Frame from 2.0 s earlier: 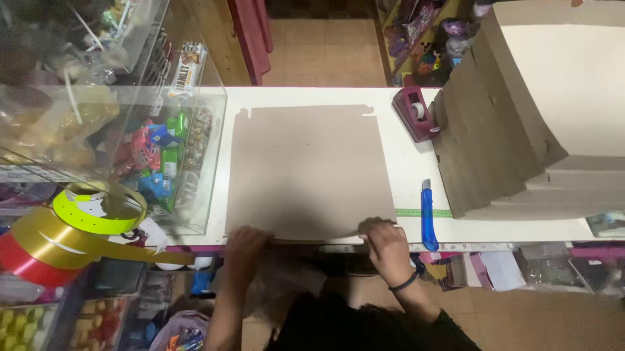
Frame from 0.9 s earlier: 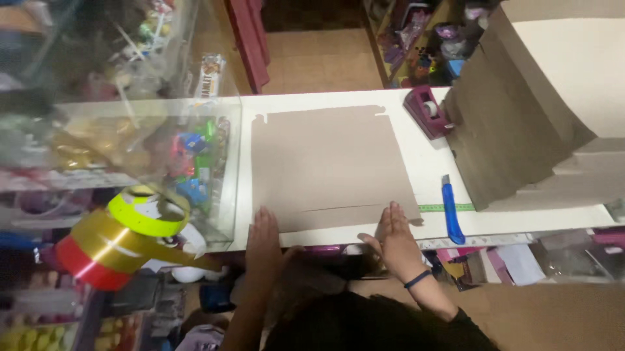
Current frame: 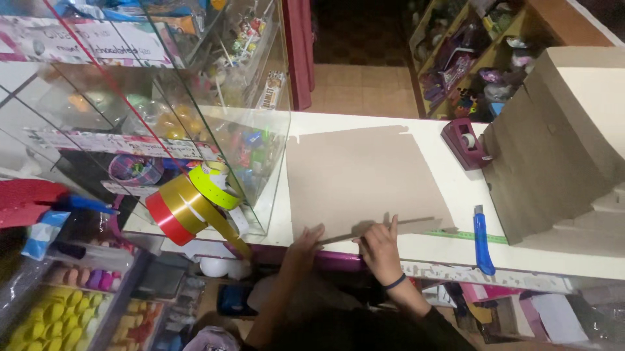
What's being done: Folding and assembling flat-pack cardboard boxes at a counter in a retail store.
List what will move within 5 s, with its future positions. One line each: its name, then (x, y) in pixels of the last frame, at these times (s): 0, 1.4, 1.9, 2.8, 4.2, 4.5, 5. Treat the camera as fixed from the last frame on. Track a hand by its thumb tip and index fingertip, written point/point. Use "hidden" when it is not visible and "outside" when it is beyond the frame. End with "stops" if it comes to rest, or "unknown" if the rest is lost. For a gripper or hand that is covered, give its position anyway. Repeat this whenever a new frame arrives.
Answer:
brown cardboard box base: (363, 181) (374, 185) (366, 181) (366, 174) (374, 177) (367, 175) (381, 176)
left hand: (323, 244)/(321, 222) (340, 229)/(349, 222) (365, 240)/(357, 234) (326, 217)/(325, 203) (327, 227)/(300, 201) (329, 231)/(333, 221) (354, 247)/(356, 246)
right hand: (353, 239)/(363, 241) (457, 217)/(442, 202) (405, 246)/(410, 230) (405, 226)/(412, 213) (379, 233)/(392, 220) (383, 229)/(397, 223) (431, 225)/(432, 223)

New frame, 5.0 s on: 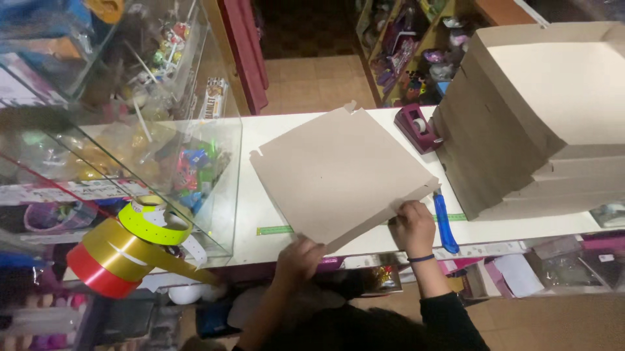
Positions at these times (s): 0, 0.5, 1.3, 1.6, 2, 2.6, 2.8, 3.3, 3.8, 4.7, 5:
brown cardboard box base: (342, 175) (335, 179) (325, 186) (321, 181) (322, 184) (324, 179) (324, 184) (322, 186) (338, 183) (372, 177) (396, 145)
left hand: (325, 253)/(328, 252) (362, 278)/(358, 264) (312, 251)/(320, 240) (318, 240)/(321, 235) (327, 230)/(329, 220) (284, 250)/(268, 239) (269, 256)/(256, 247) (279, 259)/(288, 250) (339, 268)/(326, 270) (299, 221)/(301, 215) (302, 209)/(302, 191)
right hand: (397, 217)/(398, 215) (363, 260)/(368, 250) (394, 225)/(406, 225) (368, 250)/(371, 236) (373, 233)/(375, 214) (355, 241)/(362, 216) (357, 248)/(361, 244) (365, 237)/(365, 237) (406, 220)/(403, 213) (409, 240)/(425, 232) (455, 257)/(439, 207)

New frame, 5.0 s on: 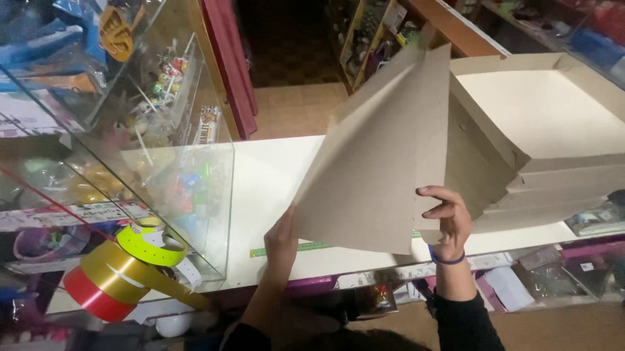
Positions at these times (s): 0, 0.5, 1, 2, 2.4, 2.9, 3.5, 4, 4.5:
brown cardboard box base: (383, 161) (325, 192) (318, 202) (316, 195) (317, 195) (321, 198) (325, 201) (331, 203) (326, 200)
left hand: (296, 226)/(295, 208) (285, 242)/(293, 234) (307, 273)/(307, 258) (321, 257)/(312, 232) (303, 263)/(281, 236) (280, 269)/(271, 264) (345, 281)/(339, 283) (320, 270)/(319, 262) (325, 257)/(327, 256)
right hand: (444, 262)/(425, 216) (392, 246)/(395, 220) (363, 261)/(362, 256) (328, 273)/(340, 232) (350, 255)/(378, 227) (346, 254)/(352, 234) (370, 252)/(364, 248) (380, 254)/(384, 260) (395, 257)/(385, 257)

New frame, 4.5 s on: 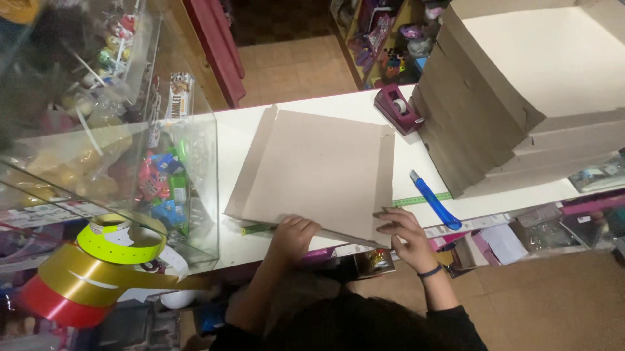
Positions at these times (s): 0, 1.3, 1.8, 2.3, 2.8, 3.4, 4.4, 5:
brown cardboard box base: (314, 172) (318, 166) (316, 165) (305, 182) (306, 175) (311, 156) (307, 157) (296, 166)
left hand: (317, 231)/(319, 229) (362, 228)/(360, 228) (351, 219)/(354, 206) (273, 266)/(266, 235) (284, 237)/(289, 240) (323, 215)/(331, 214) (339, 209)/(340, 210) (269, 241)/(264, 213)
right hand: (389, 228)/(379, 229) (368, 235)/(365, 235) (350, 235)/(353, 225) (388, 202)/(383, 196) (323, 249)/(309, 257) (358, 229)/(357, 224) (357, 221)/(358, 222) (372, 198)/(374, 200)

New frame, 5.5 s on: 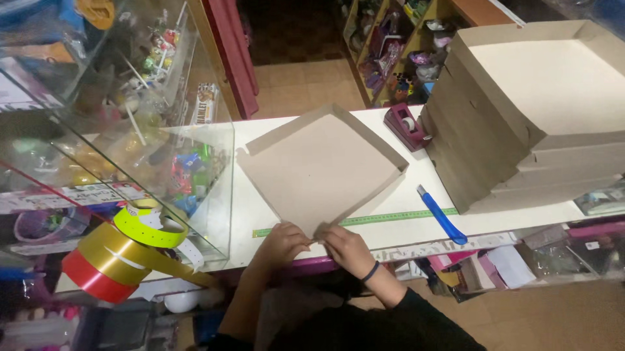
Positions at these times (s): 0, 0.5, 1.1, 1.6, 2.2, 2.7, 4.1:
left hand: (307, 247)/(307, 246) (341, 251)/(340, 235) (348, 226)/(347, 232) (345, 227)/(346, 229) (346, 231)/(350, 220) (309, 230)/(309, 218) (334, 229)/(334, 233)
right hand: (318, 244)/(316, 240) (365, 233)/(362, 235) (372, 236)/(374, 238) (372, 233)/(373, 236) (359, 232)/(359, 232) (375, 218)/(376, 220) (357, 238)/(357, 241)

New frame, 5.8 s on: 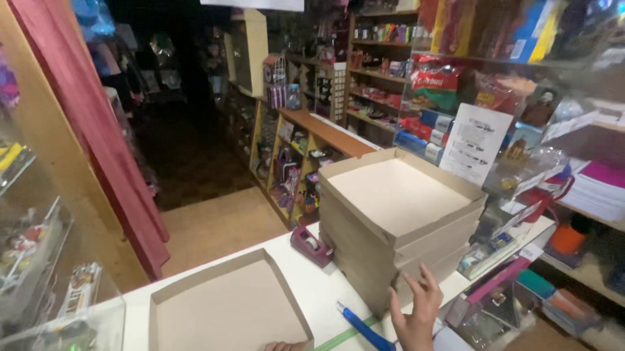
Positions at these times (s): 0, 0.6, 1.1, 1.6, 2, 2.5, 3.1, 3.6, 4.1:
brown cardboard box lid: (400, 193) (400, 194) (389, 195) (313, 251) outside (240, 275) (235, 281) (264, 260) (243, 264)
right hand: (392, 290)/(403, 276) (379, 255)/(395, 232) (391, 256)/(401, 246) (415, 324)/(414, 304) (404, 329)/(391, 288) (312, 277)/(316, 250) (295, 286)/(295, 265) (327, 279)/(325, 264) (312, 273)/(311, 263)

